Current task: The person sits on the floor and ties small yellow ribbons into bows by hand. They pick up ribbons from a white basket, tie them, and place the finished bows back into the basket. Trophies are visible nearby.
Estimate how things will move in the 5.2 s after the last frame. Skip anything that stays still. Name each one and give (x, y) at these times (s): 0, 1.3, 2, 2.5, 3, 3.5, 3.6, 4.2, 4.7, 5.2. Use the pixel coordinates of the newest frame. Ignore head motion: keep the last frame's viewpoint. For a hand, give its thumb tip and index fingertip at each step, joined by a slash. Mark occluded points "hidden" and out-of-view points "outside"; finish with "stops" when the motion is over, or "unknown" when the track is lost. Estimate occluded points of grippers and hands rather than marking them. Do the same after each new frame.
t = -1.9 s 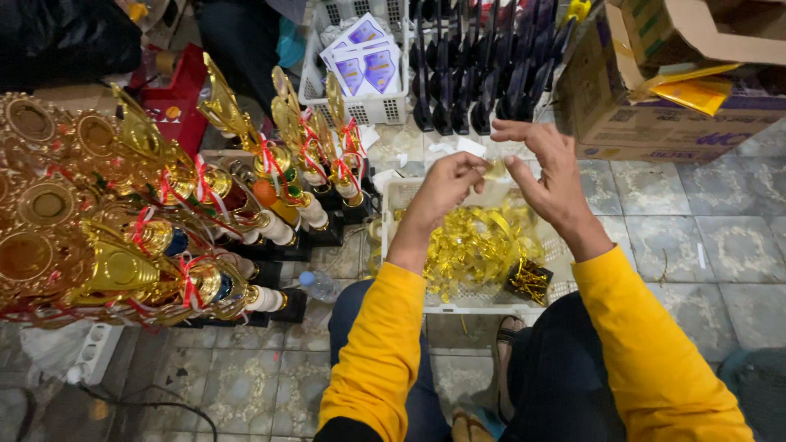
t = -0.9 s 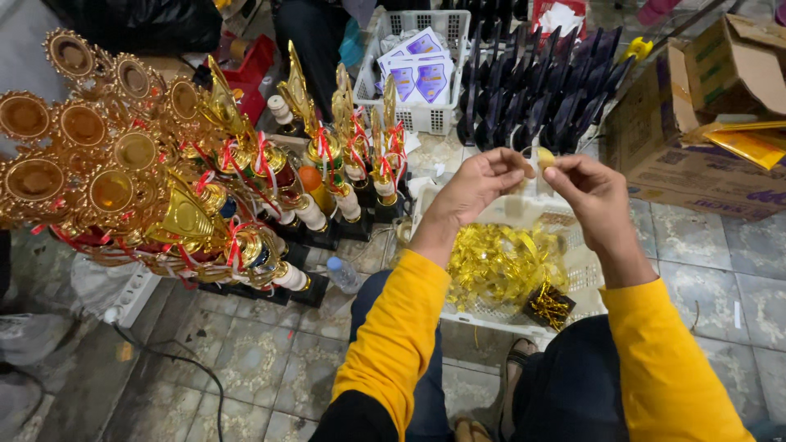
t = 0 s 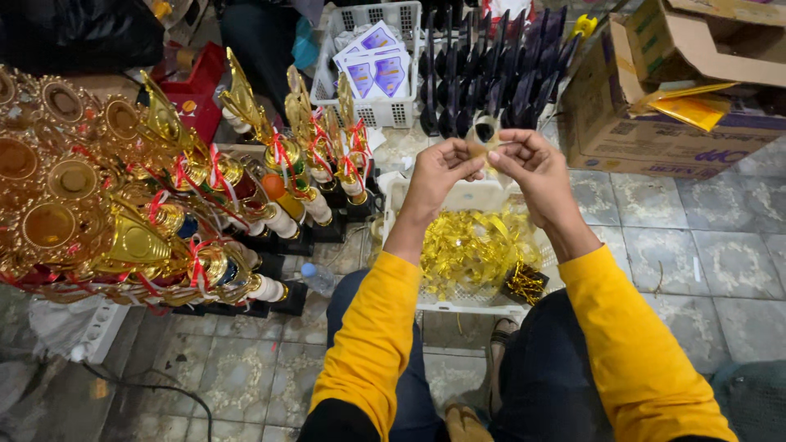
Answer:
sheer yellow ribbon: (483, 141) (489, 139) (476, 135) (490, 137) (504, 139) (496, 136) (494, 135) (491, 139) (503, 154) (496, 156)
left hand: (486, 162)/(480, 150) (488, 154)/(488, 158) (483, 151)/(479, 150) (494, 157)/(492, 154) (512, 155)/(508, 156) (504, 155)/(496, 147) (501, 152)/(495, 149) (499, 156)/(497, 153) (511, 170)/(508, 166) (498, 165)/(493, 154)
right hand: (491, 155)/(501, 136) (498, 156)/(511, 129) (490, 155)/(506, 130) (511, 156)/(512, 131) (512, 161)/(517, 139) (505, 154)/(506, 146) (502, 153)/(504, 144) (502, 153)/(504, 139) (503, 163)/(510, 124) (494, 162)/(499, 129)

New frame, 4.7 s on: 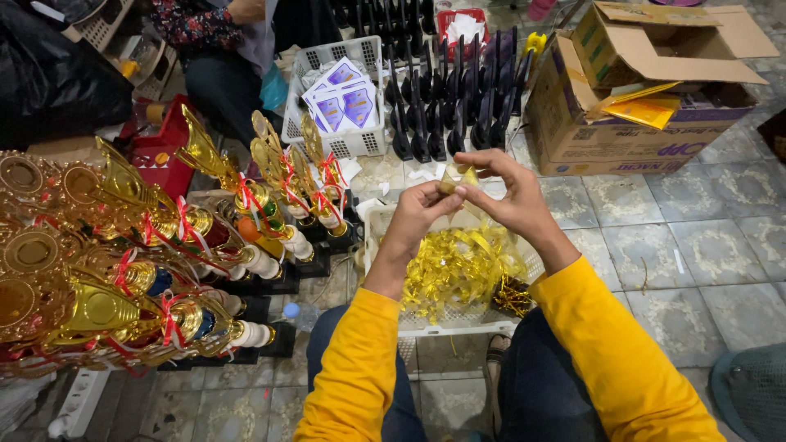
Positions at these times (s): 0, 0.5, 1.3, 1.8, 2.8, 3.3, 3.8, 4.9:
sheer yellow ribbon: (457, 180) (451, 183) (454, 186) (437, 179) (424, 186) (426, 187) (426, 186) (426, 178)
gold twist tie: hidden hidden hidden hidden hidden (515, 209) (456, 175) (435, 171)
left hand: (467, 195)/(464, 191) (456, 191)/(452, 180) (456, 192)/(447, 187) (436, 183)/(428, 178) (425, 193)/(417, 186) (426, 192)/(418, 190) (427, 192)/(422, 189) (425, 180)/(424, 180)
right hand: (457, 190)/(457, 153) (448, 190)/(447, 159) (470, 187)/(468, 159) (507, 289)/(509, 288) (510, 283)/(513, 287) (517, 211)/(518, 208) (470, 170)/(475, 166) (453, 193)/(455, 179)

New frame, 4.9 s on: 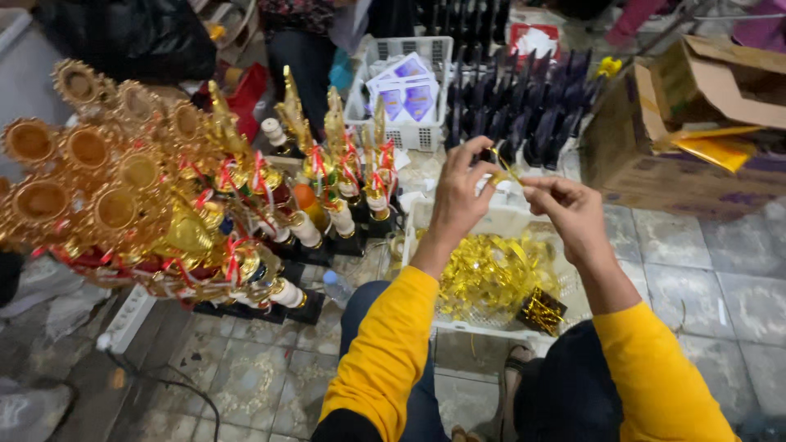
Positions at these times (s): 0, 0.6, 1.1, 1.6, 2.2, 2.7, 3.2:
sheer yellow ribbon: (499, 173) (512, 181) (522, 179) (525, 178) (523, 180) (527, 180) (523, 186)
gold twist tie: (508, 168) (522, 185) (531, 180) (528, 183) (526, 189) (524, 191) (522, 201)
left hand: (496, 175)/(496, 175) (510, 178)/(508, 179) (530, 186)/(520, 183) (526, 183)/(516, 180) (531, 186)/(518, 181) (518, 183)/(512, 171) (523, 187)/(520, 176)
right hand: (523, 192)/(527, 179) (540, 204)/(530, 189) (532, 196)/(536, 176) (530, 196)/(535, 180) (529, 197)/(535, 178) (530, 199)/(546, 181) (533, 202)/(537, 191)

